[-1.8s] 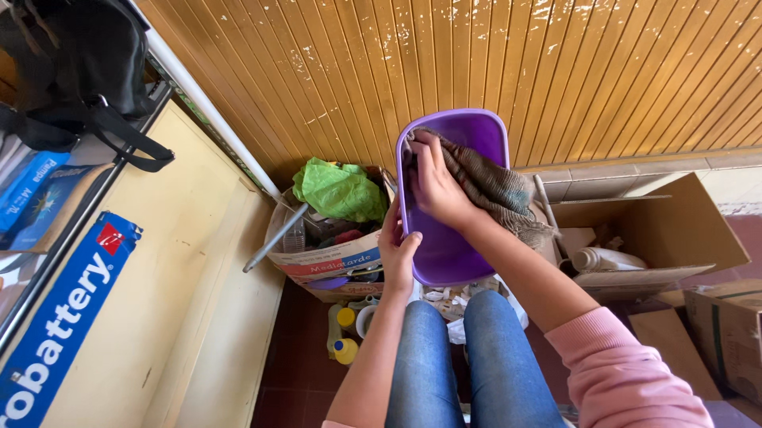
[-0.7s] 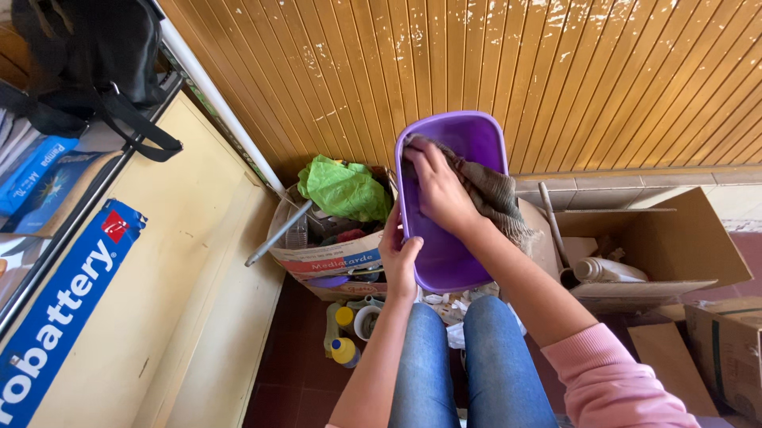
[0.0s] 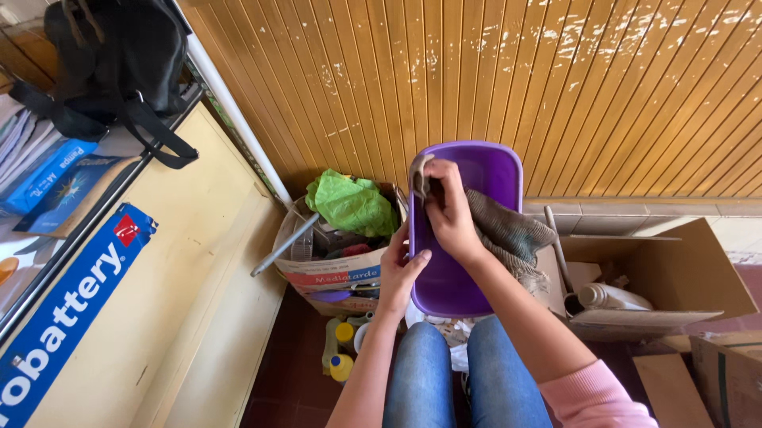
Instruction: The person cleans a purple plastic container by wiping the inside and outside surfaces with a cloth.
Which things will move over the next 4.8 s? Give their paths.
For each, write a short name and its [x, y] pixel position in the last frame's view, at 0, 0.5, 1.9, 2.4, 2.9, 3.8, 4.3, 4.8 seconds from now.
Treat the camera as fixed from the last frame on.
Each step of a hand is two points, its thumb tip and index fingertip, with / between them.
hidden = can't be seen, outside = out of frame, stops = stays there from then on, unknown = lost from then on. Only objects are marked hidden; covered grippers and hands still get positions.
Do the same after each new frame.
purple plastic container: [466, 226] [447, 189] [459, 171] [458, 169] [451, 165] [454, 159] [484, 152] [462, 142]
brown cleaning cloth: [500, 232] [478, 227] [466, 231] [467, 234] [460, 229] [470, 265] [478, 250] [453, 241]
left hand: [435, 251]/[415, 216] [412, 214]/[391, 183] [422, 207]/[405, 169] [425, 210]/[406, 171] [424, 207]/[402, 170] [432, 204]/[406, 167] [466, 224]/[428, 162] [430, 216]/[388, 164]
right hand: [431, 197]/[422, 175] [411, 268]/[401, 251] [409, 264]/[414, 256] [407, 270]/[406, 243] [416, 250]/[411, 233] [412, 253]/[407, 251] [437, 234]/[437, 228] [456, 224]/[460, 215]

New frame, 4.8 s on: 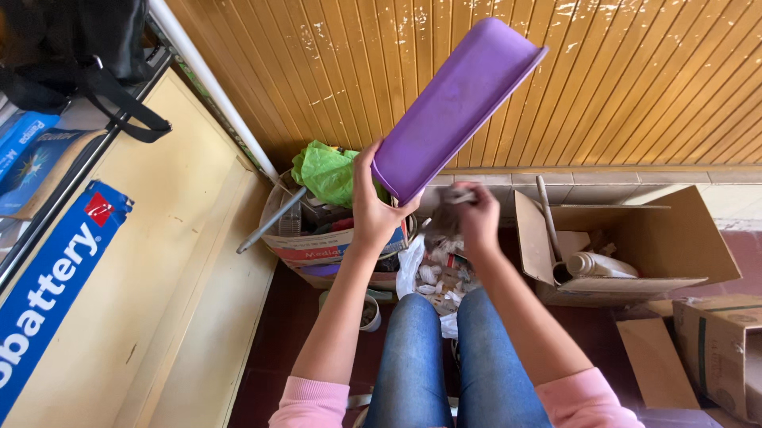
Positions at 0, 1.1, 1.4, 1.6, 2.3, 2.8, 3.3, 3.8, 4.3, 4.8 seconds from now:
purple plastic container: [456, 111] [453, 133] [466, 129] [462, 143] [491, 126] [501, 133] [480, 118] [479, 111] [464, 97] [450, 103]
brown cleaning cloth: [446, 216] [532, 165] [481, 170] [528, 174] [510, 175] [506, 193] [501, 173] [445, 202] [473, 190] [466, 186]
left hand: [423, 191]/[377, 136] [413, 194]/[378, 139] [418, 187]/[386, 138] [422, 203]/[390, 146] [431, 187]/[404, 133] [442, 193]/[413, 136] [411, 179]/[388, 134] [394, 164]/[378, 135] [398, 164]/[386, 144] [420, 185]/[445, 182]
right hand: [449, 198]/[454, 189] [474, 151]/[471, 130] [435, 184]/[426, 179] [484, 148]/[479, 138] [454, 191]/[439, 183] [444, 200]/[438, 191] [471, 195]/[463, 186] [427, 218]/[413, 207] [452, 199]/[446, 193] [484, 163]/[494, 152]

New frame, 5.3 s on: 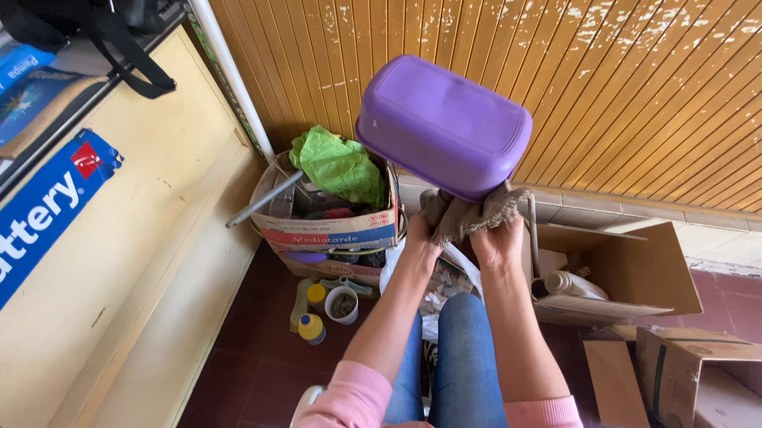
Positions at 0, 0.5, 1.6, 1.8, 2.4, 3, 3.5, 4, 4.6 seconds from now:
purple plastic container: [444, 127] [445, 148] [448, 147] [433, 156] [398, 139] [455, 135] [495, 138] [468, 138] [460, 138]
brown cleaning cloth: [474, 213] [474, 223] [491, 229] [477, 234] [474, 224] [468, 231] [463, 235] [459, 231] [457, 228]
left hand: [435, 203]/[445, 197] [432, 189]/[442, 213] [395, 202]/[427, 178] [410, 201]/[427, 188] [356, 152]/[382, 159] [426, 208]/[434, 201] [455, 212]/[454, 207] [450, 207]/[450, 209] [442, 203]/[441, 207]
right hand: [485, 188]/[496, 173] [484, 193]/[488, 184] [474, 200]/[467, 206] [457, 200]/[448, 209] [492, 203]/[474, 197] [535, 206]/[483, 184] [535, 202]/[479, 194] [528, 203]/[468, 194] [523, 204]/[469, 198]

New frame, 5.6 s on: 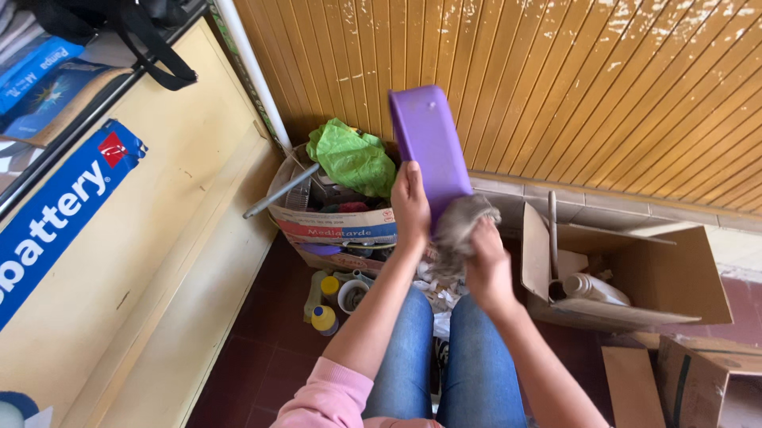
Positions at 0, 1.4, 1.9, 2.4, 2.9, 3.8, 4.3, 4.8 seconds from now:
purple plastic container: [431, 152] [455, 147] [453, 166] [463, 181] [470, 185] [461, 196] [478, 210] [467, 198]
brown cleaning cloth: [460, 231] [448, 181] [452, 189] [467, 147] [483, 154] [527, 193] [534, 201] [542, 185]
left hand: [413, 164]/[422, 169] [410, 176]/[425, 170] [423, 185]/[438, 175] [427, 193]/[443, 181] [441, 209]/[454, 192] [436, 224]/[440, 220] [447, 230]/[452, 230] [416, 210]/[425, 212]
right hand: [460, 247]/[458, 231] [429, 207]/[445, 198] [428, 223]/[439, 201] [446, 182]/[453, 156] [464, 189]/[475, 163] [533, 150]/[524, 139] [536, 167]/[521, 142] [584, 147]/[580, 129]

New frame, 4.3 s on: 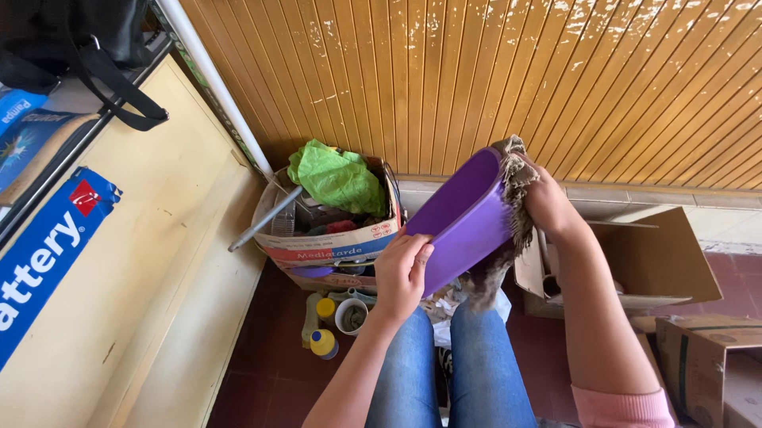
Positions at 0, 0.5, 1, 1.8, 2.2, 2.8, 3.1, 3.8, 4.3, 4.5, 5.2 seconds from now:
purple plastic container: [458, 222] [447, 211] [451, 238] [455, 194] [457, 202] [458, 205] [450, 171] [430, 194] [444, 158] [438, 201] [461, 187]
brown cleaning cloth: [512, 208] [517, 189] [502, 163] [446, 226] [454, 174] [461, 186] [436, 182] [439, 243] [437, 177] [462, 172] [524, 181]
left hand: [430, 246]/[435, 244] [398, 228]/[407, 228] [424, 230]/[429, 231] [422, 219]/[430, 214] [425, 212]/[435, 210] [432, 213]/[441, 213] [416, 194]/[426, 195] [406, 198]/[414, 195] [419, 191]/[428, 184] [434, 221]/[443, 213] [446, 249]/[449, 240]
right hand: [509, 175]/[492, 151] [553, 149]/[546, 133] [528, 105]/[520, 99] [451, 258]/[435, 225] [452, 197]/[454, 162] [463, 170]/[462, 131] [429, 217]/[432, 184] [430, 270]/[415, 250] [424, 199]/[440, 161] [470, 135]/[478, 116] [519, 170]/[555, 125]

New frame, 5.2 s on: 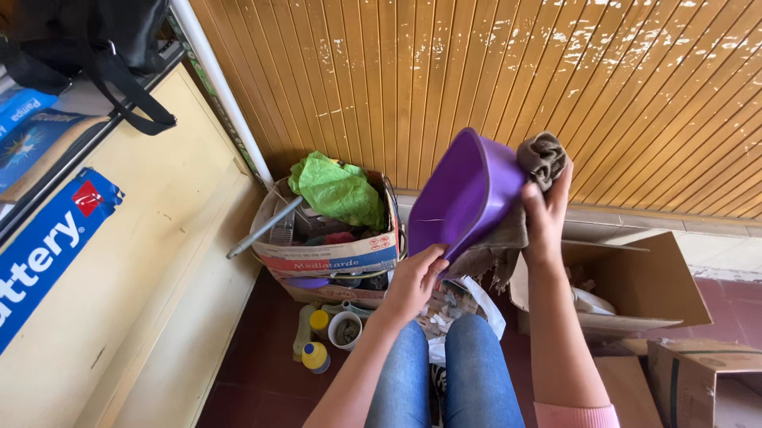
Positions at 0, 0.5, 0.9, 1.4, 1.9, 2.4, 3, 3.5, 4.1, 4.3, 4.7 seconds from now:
purple plastic container: [464, 200] [456, 198] [468, 207] [440, 224] [431, 239] [449, 251] [444, 250] [431, 238] [438, 231] [430, 242] [422, 251]
brown cleaning cloth: [526, 196] [522, 208] [546, 225] [473, 246] [466, 217] [461, 195] [469, 229] [472, 238] [465, 230] [457, 213] [451, 224]
left hand: [447, 261]/[450, 252] [453, 268]/[458, 258] [485, 278]/[478, 260] [425, 234]/[436, 219] [442, 238]/[462, 240] [456, 258]/[467, 241] [435, 256]/[441, 236] [428, 245]/[439, 228] [422, 245]/[433, 232] [431, 246]/[441, 234] [426, 258]/[436, 245]
right hand: [523, 186]/[558, 144] [458, 255]/[527, 199] [527, 237]/[543, 223] [459, 291]/[451, 258] [456, 238]/[440, 215] [460, 206]/[444, 187] [460, 221]/[477, 187] [442, 269]/[436, 241] [431, 249]/[429, 226] [436, 224]/[433, 209] [432, 235]/[434, 222]

